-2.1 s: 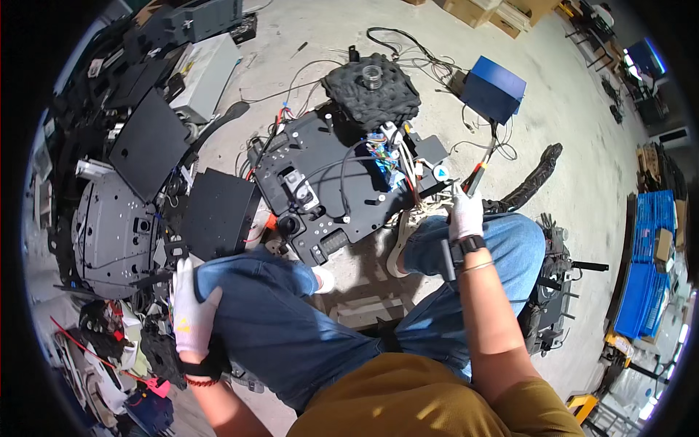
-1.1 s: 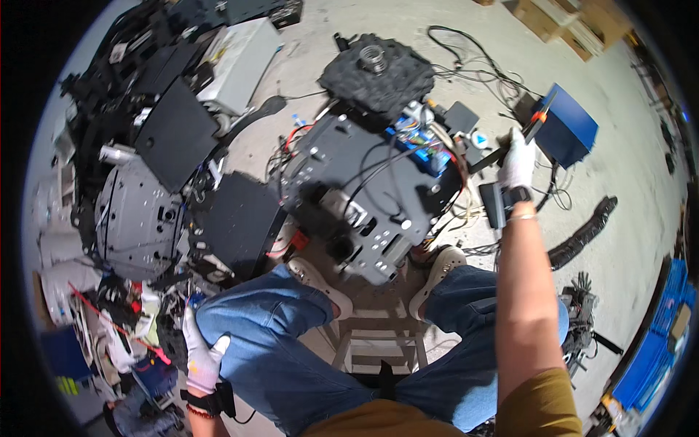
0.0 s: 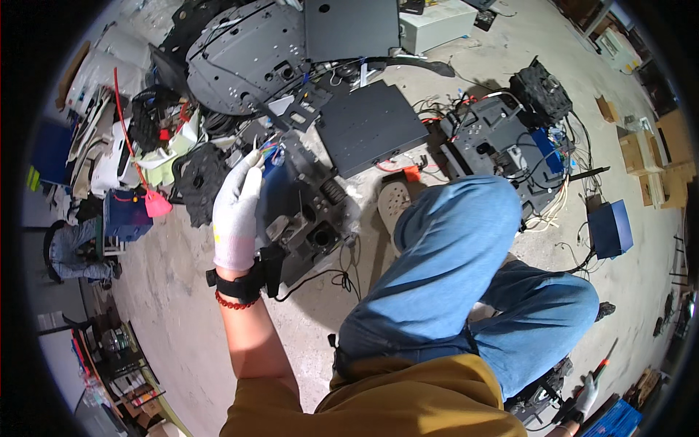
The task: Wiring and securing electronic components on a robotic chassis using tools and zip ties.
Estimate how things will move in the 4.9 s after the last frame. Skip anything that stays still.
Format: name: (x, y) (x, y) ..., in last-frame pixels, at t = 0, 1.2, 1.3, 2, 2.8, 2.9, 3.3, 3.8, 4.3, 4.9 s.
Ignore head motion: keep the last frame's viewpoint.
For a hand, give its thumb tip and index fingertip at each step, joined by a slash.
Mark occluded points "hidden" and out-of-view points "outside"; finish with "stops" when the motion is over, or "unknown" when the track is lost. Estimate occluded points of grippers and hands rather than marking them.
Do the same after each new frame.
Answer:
dark gray robot chassis with blue controller and foam block: (502, 142) (502, 142) (502, 142) (515, 156) (529, 166) (533, 167) (520, 154) (515, 152) (526, 158) (523, 155)
orange and black screwdriver: (603, 365) (484, 342) (483, 341) (490, 333) stops
white cable bundle with colored wires: (554, 208) (554, 208) (554, 208) (560, 210) (547, 215) (542, 214) (527, 208) (525, 207) (532, 244) (549, 230)
left hand: (252, 168)/(255, 154) (547, 85)/(548, 72) (549, 100)/(551, 88) (512, 151)/(519, 142) (509, 157)/(523, 152) (507, 177)/(512, 164) (501, 232)/(500, 228) (488, 227)/(486, 224) (498, 229)/(496, 223) (497, 232)/(495, 226)
right hand: (592, 374)/(590, 372) (475, 353)/(482, 355) (473, 354)/(482, 355) (549, 212)/(548, 212) (508, 242)/(507, 236) (504, 238)/(503, 229) (495, 232)/(494, 235) (494, 245)/(492, 245) (560, 265)/(560, 265) (520, 247)/(519, 235)

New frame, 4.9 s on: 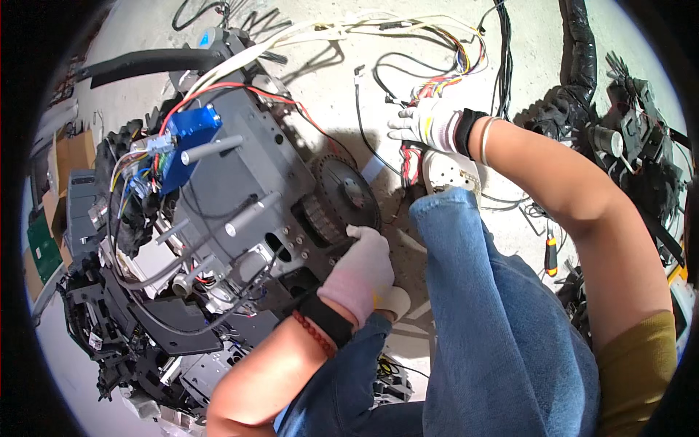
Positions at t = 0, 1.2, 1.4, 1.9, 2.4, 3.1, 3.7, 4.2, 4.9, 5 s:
dark gray robot chassis with blue controller and foam block: (224, 191) (228, 202) (241, 198) (251, 206) (212, 190) (233, 184) stops
long red and black wire: (289, 103) (297, 90) (335, 88) (387, 136) (343, 172) (299, 183) (262, 276) (241, 322) (324, 271) (307, 269)
left hand: (370, 278)/(360, 267) (377, 290)/(367, 271) (377, 284)/(375, 268) (391, 296)/(386, 281) (360, 263)/(352, 254) (343, 309)/(347, 294) (297, 376)/(298, 371) (262, 407)/(274, 402) (310, 361)/(296, 350) (285, 332)/(272, 323)
right hand: (414, 135)/(389, 130) (306, 93)/(314, 97) (356, 94)/(369, 92) (434, 154)/(435, 158) (422, 213)/(422, 223) (261, 307)/(258, 292) (102, 332)/(123, 322) unknown

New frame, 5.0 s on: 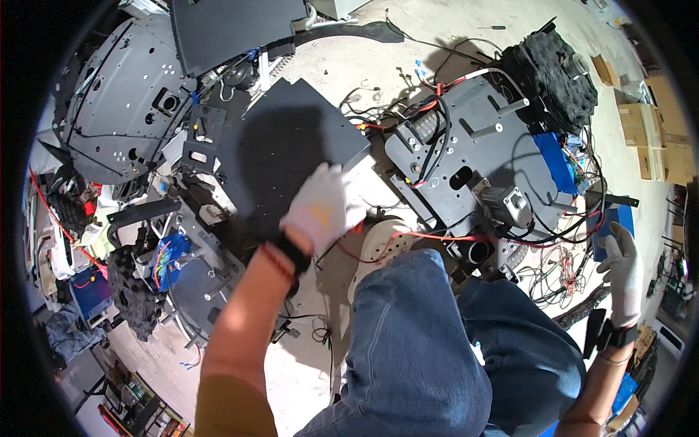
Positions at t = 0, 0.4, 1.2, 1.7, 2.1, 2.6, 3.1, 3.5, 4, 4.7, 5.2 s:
thick black cable: (573, 224) (573, 224) (585, 223) (585, 220) (585, 220) (609, 240) (602, 238) (593, 213) stops
thin black cable: (516, 175) (516, 175) (516, 175) (516, 175) (516, 175) (516, 175) (559, 175) (553, 171) (549, 165) (545, 162) (542, 165)
flat black metal box: (286, 153) (284, 143) (267, 141) (272, 151) (281, 138) (308, 173) stops
left hand: (356, 213)/(353, 189) (368, 154)/(357, 144) (345, 158)/(342, 152) (358, 162)/(351, 157) (363, 154)/(359, 138) (662, 233)/(675, 205) (578, 269)/(579, 260) (577, 256)/(573, 250) (566, 252)/(562, 244) (562, 248)/(556, 241) (558, 249)/(553, 242)
right hand: (608, 238)/(607, 227) (583, 251)/(583, 238) (572, 259)/(571, 246) (571, 272)/(571, 263) (597, 274)/(598, 265) (600, 301)/(601, 288) (591, 289)/(589, 277) (587, 275)/(581, 265) (585, 276)/(578, 267) (581, 274)/(577, 265) (574, 282)/(576, 261)

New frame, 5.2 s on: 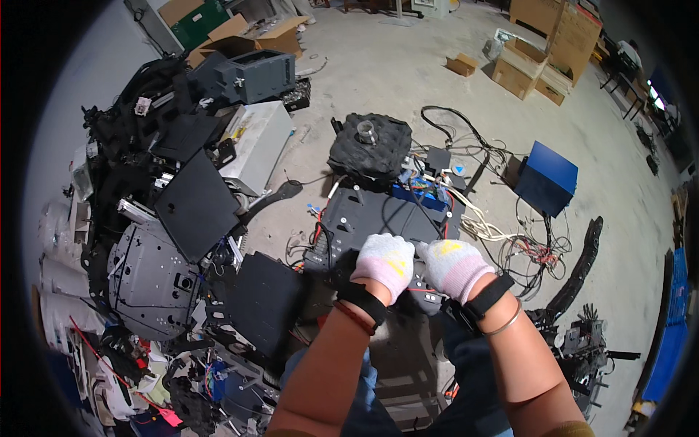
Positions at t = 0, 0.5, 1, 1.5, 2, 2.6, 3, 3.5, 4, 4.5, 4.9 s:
thick black cable: (426, 213) (426, 215) (425, 216) (427, 216) (426, 216) (425, 211) (411, 196) (478, 246) (449, 225) stops
thin black cable: (384, 216) (384, 214) (384, 215) (384, 215) (384, 214) (384, 214) (374, 212) hidden hidden hidden (358, 200)
left hand: (402, 260)/(400, 258) (401, 261)/(397, 257) (401, 261)/(397, 257) (401, 262)/(397, 257) (400, 262)/(396, 256) (403, 261)/(393, 256) (396, 250)/(385, 244) (390, 249)/(380, 247) (406, 254)/(397, 243) (421, 209)/(424, 197) (304, 182)/(323, 184)
right hand: (425, 271)/(423, 256) (419, 268)/(422, 260) (421, 270)/(421, 262) (417, 272)/(421, 260) (417, 271)/(421, 264) (427, 240)/(435, 233) (393, 213)/(402, 208) (482, 211)/(481, 220) (474, 185)/(460, 174) (412, 207)/(405, 176) (435, 192)/(444, 174)

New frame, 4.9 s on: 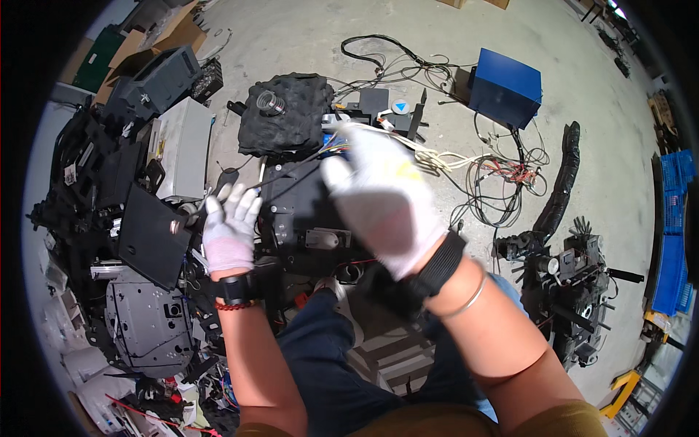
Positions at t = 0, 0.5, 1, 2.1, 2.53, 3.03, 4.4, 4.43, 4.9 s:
dark gray robot chassis with blue controller and foam block: (317, 191) (317, 191) (317, 191) (317, 191) (336, 197) (328, 172) (278, 169) stops
long red and black wire: (355, 263) (355, 263) (355, 263) (355, 263) (355, 263) (355, 263) (322, 221) (322, 218) (361, 176)
thin black cable: (278, 181) (296, 176) hidden (300, 180) stops
left hand: (208, 195)/(230, 185) (224, 203)/(260, 200) (281, 185)/(294, 183) (270, 313)/(265, 302) (293, 276)/(293, 278) (301, 258)/(302, 260) (352, 309)/(349, 310) (355, 305)/(350, 307) (339, 262)/(334, 266)
right hand: (335, 168)/(344, 135) (350, 185)/(356, 188) (333, 122)/(344, 122) (416, 262)/(429, 251) (398, 284)/(409, 275) (406, 225)/(419, 196) (326, 223)/(318, 222) (323, 223)/(316, 223) (387, 137)/(374, 141)

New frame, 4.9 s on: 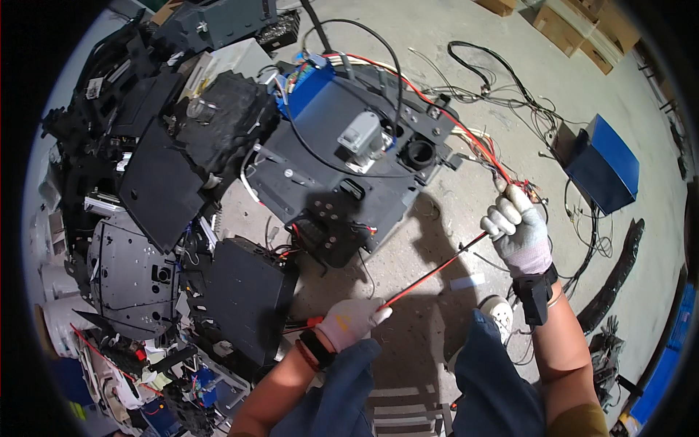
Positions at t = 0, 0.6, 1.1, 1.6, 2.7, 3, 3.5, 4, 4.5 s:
long red and black wire: (481, 235) (352, 183) (413, 259) (416, 250) (410, 255) (412, 248) (383, 272) (310, 295) (315, 278)
left hand: (386, 311)/(375, 310) (361, 294)/(365, 289) (325, 316)/(327, 306) (208, 415)/(214, 411) (250, 417)/(249, 418) (211, 393)/(201, 387) (180, 407)/(180, 401) (269, 185)/(302, 184) (272, 205)/(287, 201)
right hand: (518, 188)/(502, 187) (357, 54)/(342, 38) (395, 352)/(379, 354) (389, 343)/(385, 341) (378, 335)/(374, 333) (385, 327)/(379, 325) (349, 369)/(344, 360) (372, 393)/(361, 382) (517, 351)/(522, 353)

